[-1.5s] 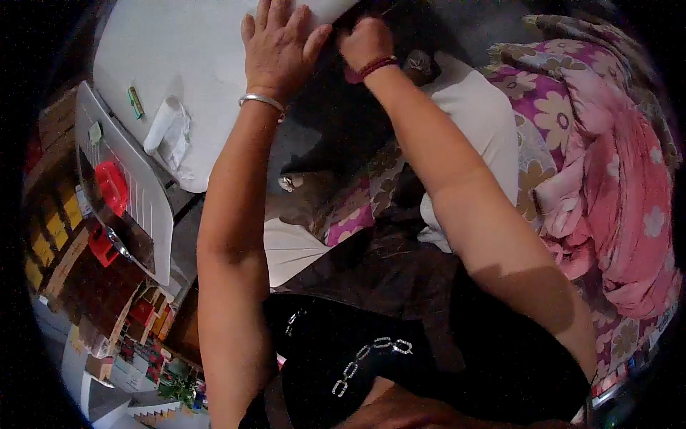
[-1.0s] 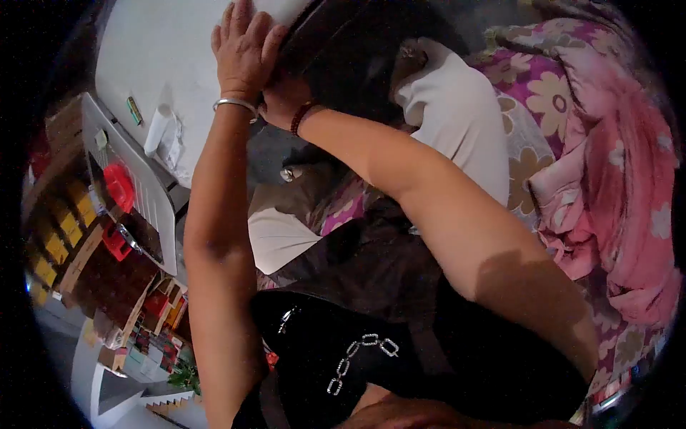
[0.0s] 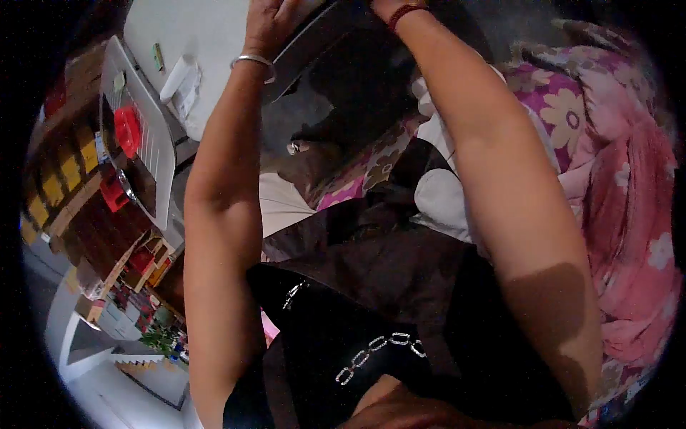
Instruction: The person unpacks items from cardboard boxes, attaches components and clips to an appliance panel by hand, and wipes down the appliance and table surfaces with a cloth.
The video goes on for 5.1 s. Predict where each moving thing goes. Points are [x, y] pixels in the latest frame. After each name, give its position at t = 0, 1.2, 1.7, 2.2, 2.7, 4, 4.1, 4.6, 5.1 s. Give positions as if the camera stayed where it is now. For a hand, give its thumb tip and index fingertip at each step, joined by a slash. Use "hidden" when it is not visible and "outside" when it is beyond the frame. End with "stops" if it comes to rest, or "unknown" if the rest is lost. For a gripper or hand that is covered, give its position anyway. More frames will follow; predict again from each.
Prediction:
left hand: [293, 1]/outside [264, 138]/[269, 126] [222, 122]/[243, 109] unknown
right hand: outside/[386, 1] [226, 128]/[221, 112] [207, 95]/[189, 82] [206, 94]/[190, 80] [205, 102]/[192, 74] [207, 98]/[191, 74] [208, 97]/[191, 75] [212, 97]/[189, 81] [212, 94]/[189, 81]

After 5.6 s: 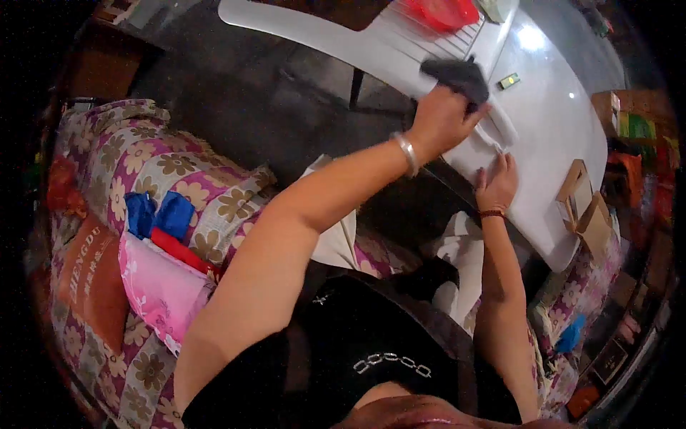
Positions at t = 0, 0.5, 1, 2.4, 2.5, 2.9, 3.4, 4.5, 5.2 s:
dark grey and pink cloth: [457, 76] [398, 59] outside [400, 39] [401, 36] [403, 41] [489, 85] [402, 4] [402, 4]
red flower-shaped bowl: [442, 11] [442, 11] [442, 11] [442, 11] [453, 18] [517, 75] [530, 123] stops
small pale green paper card: [492, 10] [492, 10] [492, 10] [492, 10] [492, 10] [492, 10] [492, 10] outside outside
left hand: [481, 115]/[461, 112] [373, 63]/[380, 55] [259, 5]/outside [420, 67]/[409, 46] [420, 67]/[410, 48] [409, 62]/[408, 49] [492, 67]/[495, 65] [360, 15]/[335, 4] [360, 14]/[337, 6]
right hand: [484, 169]/[503, 153] [485, 170]/[502, 154] [485, 170]/[502, 153] [495, 75]/[503, 63] [486, 51]/[491, 43] [522, 112]/[525, 110] [488, 109]/[503, 93] [473, 3]/outside outside

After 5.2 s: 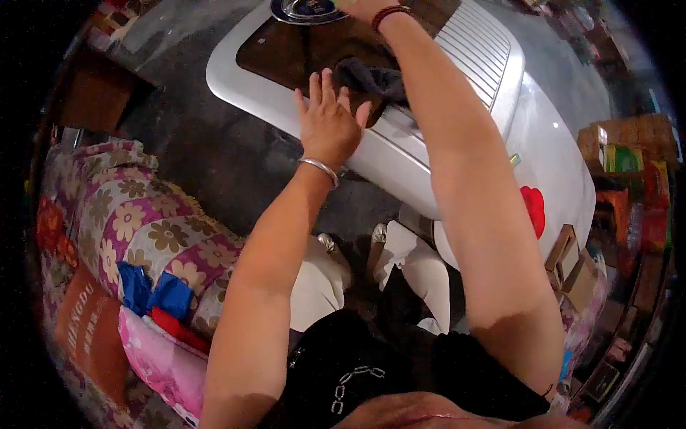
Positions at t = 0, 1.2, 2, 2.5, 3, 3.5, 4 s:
dark grey and pink cloth: [373, 82] [485, 27] outside [466, 11] [509, 43] [517, 67] [488, 121]
small pale green paper card: [341, 4] [314, 4] stops
left hand: [366, 103]/[340, 87] [374, 111]/[347, 96] [370, 119]/[344, 107] [370, 119]/[343, 106] [372, 112]/[343, 99] [373, 110]/[346, 93] [368, 112]/[343, 93]
right hand: outside [460, 27]/[464, 13] outside unknown

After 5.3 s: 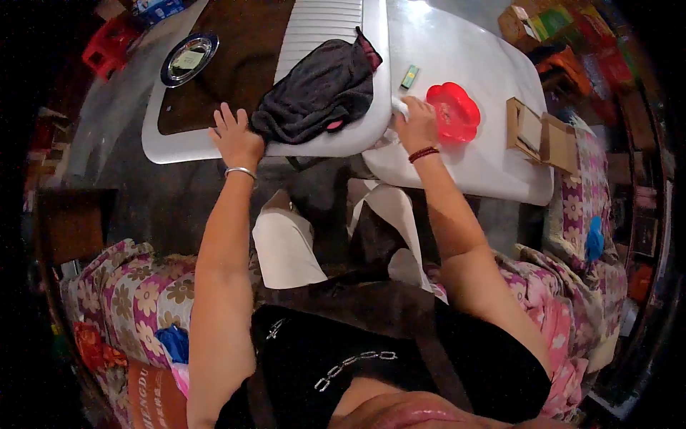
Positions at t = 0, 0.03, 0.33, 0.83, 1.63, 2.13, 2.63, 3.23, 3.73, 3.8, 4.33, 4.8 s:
dark grey and pink cloth: [319, 92] [319, 92] [319, 92] [319, 92] [319, 92] [319, 92] [319, 92] [319, 92] [320, 93] [319, 96] [438, 75] [418, 60]
red flower-shaped bowl: [452, 113] [452, 113] [452, 113] [453, 111] [275, 43] stops
white roll with loose sheet: [400, 108] [400, 108] [406, 99] [410, 113] [410, 113] [416, 101] [339, 33] stops
green lighter: [409, 77] [409, 77] [409, 77] [409, 77] [409, 77] [409, 77] [395, 55] [377, 28] [335, 32] stops
left hand: [247, 130]/[240, 111] [247, 130]/[240, 111] [247, 131]/[240, 112] [247, 130]/[239, 113] [255, 125]/[241, 110] [252, 129]/[241, 111] [251, 130]/[240, 111] [251, 128]/[239, 113] [254, 126]/[241, 112] [253, 127]/[240, 112] [261, 117]/[239, 111] [259, 119]/[238, 113]
right hand: [396, 111]/[400, 99] [402, 114]/[407, 101] [406, 115]/[417, 105] [441, 134]/[446, 130] [296, 62]/[290, 49] [416, 99]/[427, 99] [390, 40]/[405, 41] [368, 30]/[380, 35] [303, 98]/[324, 71] [300, 112]/[313, 88] [461, 81]/[465, 70] [394, 73]/[399, 63]

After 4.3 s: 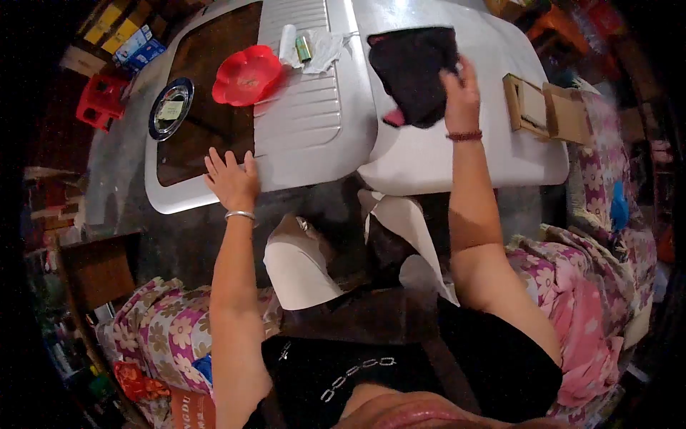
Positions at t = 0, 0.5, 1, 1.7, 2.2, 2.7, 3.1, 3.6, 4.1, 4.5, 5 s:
dark grey and pink cloth: [414, 73] [397, 57] [442, 28] [397, 52] [501, 241] [323, 143] [252, 167] [326, 138] [260, 153] [380, 128] [299, 111]
left hand: [248, 154]/[228, 153] [247, 156]/[227, 154] [245, 159]/[227, 154] [246, 157]/[226, 153] [242, 179]/[232, 170] [223, 286]/[212, 277] [215, 235]/[211, 235] [193, 185]/[210, 178] [195, 187]/[221, 183] stops
right hand: [440, 74]/[442, 60] [374, 76]/[378, 64] [426, 24]/[435, 16] [385, 71]/[376, 58] [510, 209]/[511, 204] [331, 154]/[322, 148] [241, 198]/[232, 175] [326, 132]/[324, 116] [246, 175]/[241, 163] [388, 117]/[392, 108] [270, 131]/[265, 123]

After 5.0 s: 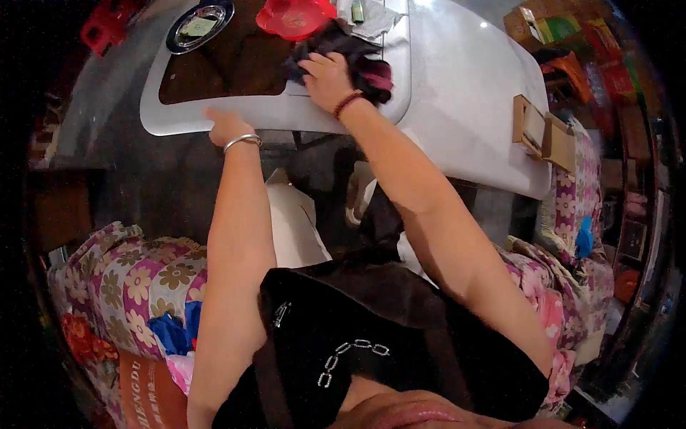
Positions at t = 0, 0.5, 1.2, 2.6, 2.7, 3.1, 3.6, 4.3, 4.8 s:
dark grey and pink cloth: [343, 62] [400, 60] [420, 69] [423, 126] [415, 124] [400, 68] [409, 53] stops
red flower-shaped bowl: [296, 16] [296, 16] [296, 16] [296, 16] [296, 16] [296, 16] [296, 16] [296, 16] [277, 6]
white roll with loose sheet: [364, 15] [364, 15] [364, 15] [364, 15] [364, 15] [364, 15] [346, 4] [317, 46] [305, 60]
right hand: [310, 71]/[306, 63] [385, 65]/[389, 54] [407, 79]/[411, 71] [441, 99]/[445, 95] [439, 88]/[440, 85] [388, 84]/[391, 70] [341, 13]/[358, 6] [317, 47]/[332, 38] [292, 19]/[294, 18]

